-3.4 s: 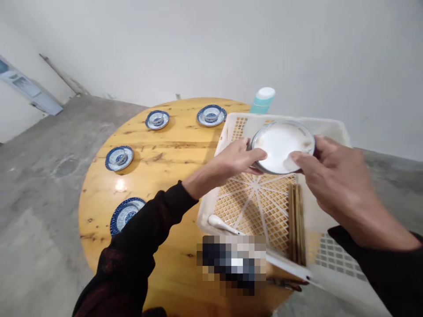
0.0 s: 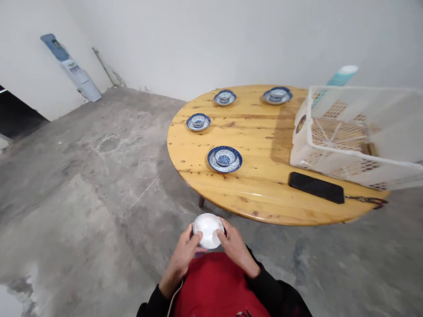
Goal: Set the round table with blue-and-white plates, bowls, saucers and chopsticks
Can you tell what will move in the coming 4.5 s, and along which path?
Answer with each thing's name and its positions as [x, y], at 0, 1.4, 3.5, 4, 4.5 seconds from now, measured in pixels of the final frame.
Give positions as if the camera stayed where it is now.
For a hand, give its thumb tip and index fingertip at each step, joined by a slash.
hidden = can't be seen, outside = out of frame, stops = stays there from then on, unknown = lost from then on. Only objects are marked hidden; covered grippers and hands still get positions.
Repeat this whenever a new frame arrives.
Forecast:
small white saucer: [208, 230] [207, 148] [237, 124] [247, 146] [259, 175]
left hand: [205, 231]/[204, 224] [201, 141]/[205, 144] [227, 121]/[228, 121] [219, 123]/[222, 125] [221, 140]/[223, 144]
right hand: [218, 230]/[210, 219] [212, 152]/[213, 149] [242, 128]/[244, 129] unknown

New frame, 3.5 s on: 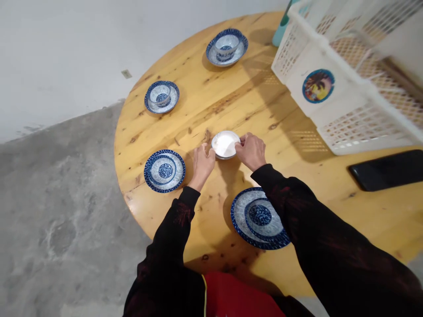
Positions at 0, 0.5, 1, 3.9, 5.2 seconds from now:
small white saucer: [225, 144] [268, 169] [322, 202] [318, 202] [319, 205]
left hand: [211, 150]/[210, 146] [218, 176]/[219, 171] [260, 218]/[263, 216] [222, 233]/[225, 230] [223, 235]/[227, 232]

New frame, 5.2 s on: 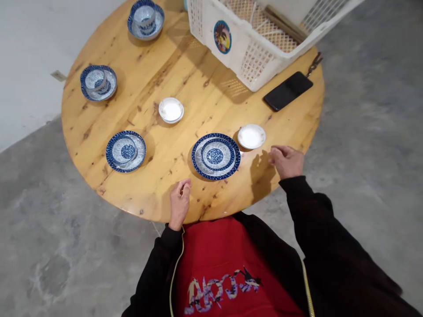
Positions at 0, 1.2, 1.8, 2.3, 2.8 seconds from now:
left hand: [188, 184]/[192, 182] [200, 233]/[201, 226] [203, 263]/[202, 253] [151, 256]/[156, 244] [111, 248]/[121, 237]
right hand: [271, 151]/[269, 149] [253, 234]/[248, 228] [247, 247]/[241, 238] [205, 239]/[203, 234] [167, 242]/[166, 237]

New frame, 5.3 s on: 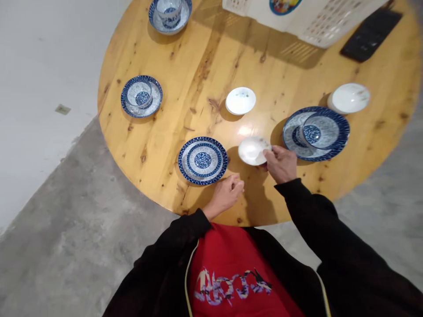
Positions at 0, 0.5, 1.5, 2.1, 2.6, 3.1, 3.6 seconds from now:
small white saucer: [254, 151] [246, 161] stops
small white saucer: [241, 100] [241, 100] [241, 100] [241, 100] [240, 102] [236, 105] [211, 105]
left hand: [242, 183]/[243, 180] [242, 170]/[243, 176] [241, 169]/[243, 177] [241, 185]/[239, 193] [233, 189]/[233, 195] [221, 196]/[223, 200] [192, 197]/[195, 201]
right hand: [264, 151]/[263, 157] [256, 163]/[254, 166] [254, 161]/[253, 160] [265, 130]/[264, 131] [244, 108]/[243, 113] [241, 113]/[239, 113] [213, 113]/[214, 111]

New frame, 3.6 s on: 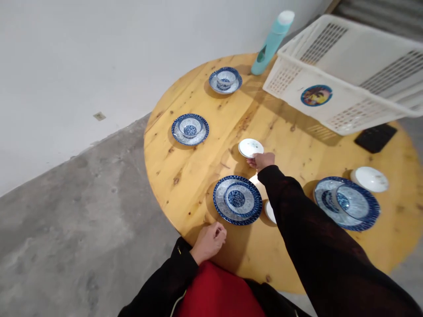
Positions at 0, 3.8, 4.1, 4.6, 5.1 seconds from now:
small white saucer: [251, 148] [182, 162] [182, 158] stops
left hand: [224, 232]/[225, 237] [174, 122]/[171, 126] [179, 122]/[175, 125] stops
right hand: [250, 155]/[251, 153] [182, 167]/[181, 171] [184, 164]/[182, 168] [185, 163]/[182, 166] unknown

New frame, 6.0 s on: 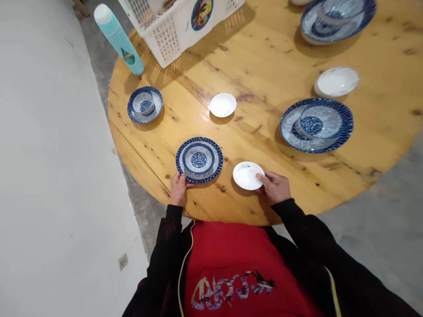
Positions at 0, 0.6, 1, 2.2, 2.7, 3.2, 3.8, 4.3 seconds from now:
small white saucer: [249, 175] [245, 160] [241, 157] [243, 164] stops
small white saucer: [223, 105] [223, 105] [223, 105] [223, 105] [204, 114] [166, 136] [164, 136] [163, 137]
left hand: [188, 172]/[188, 173] [189, 171]/[189, 173] [189, 172]/[189, 172] [173, 190]/[175, 192] [172, 195]/[177, 197] stops
right hand: [255, 175]/[257, 179] [252, 161]/[252, 164] [247, 158]/[248, 160] unknown

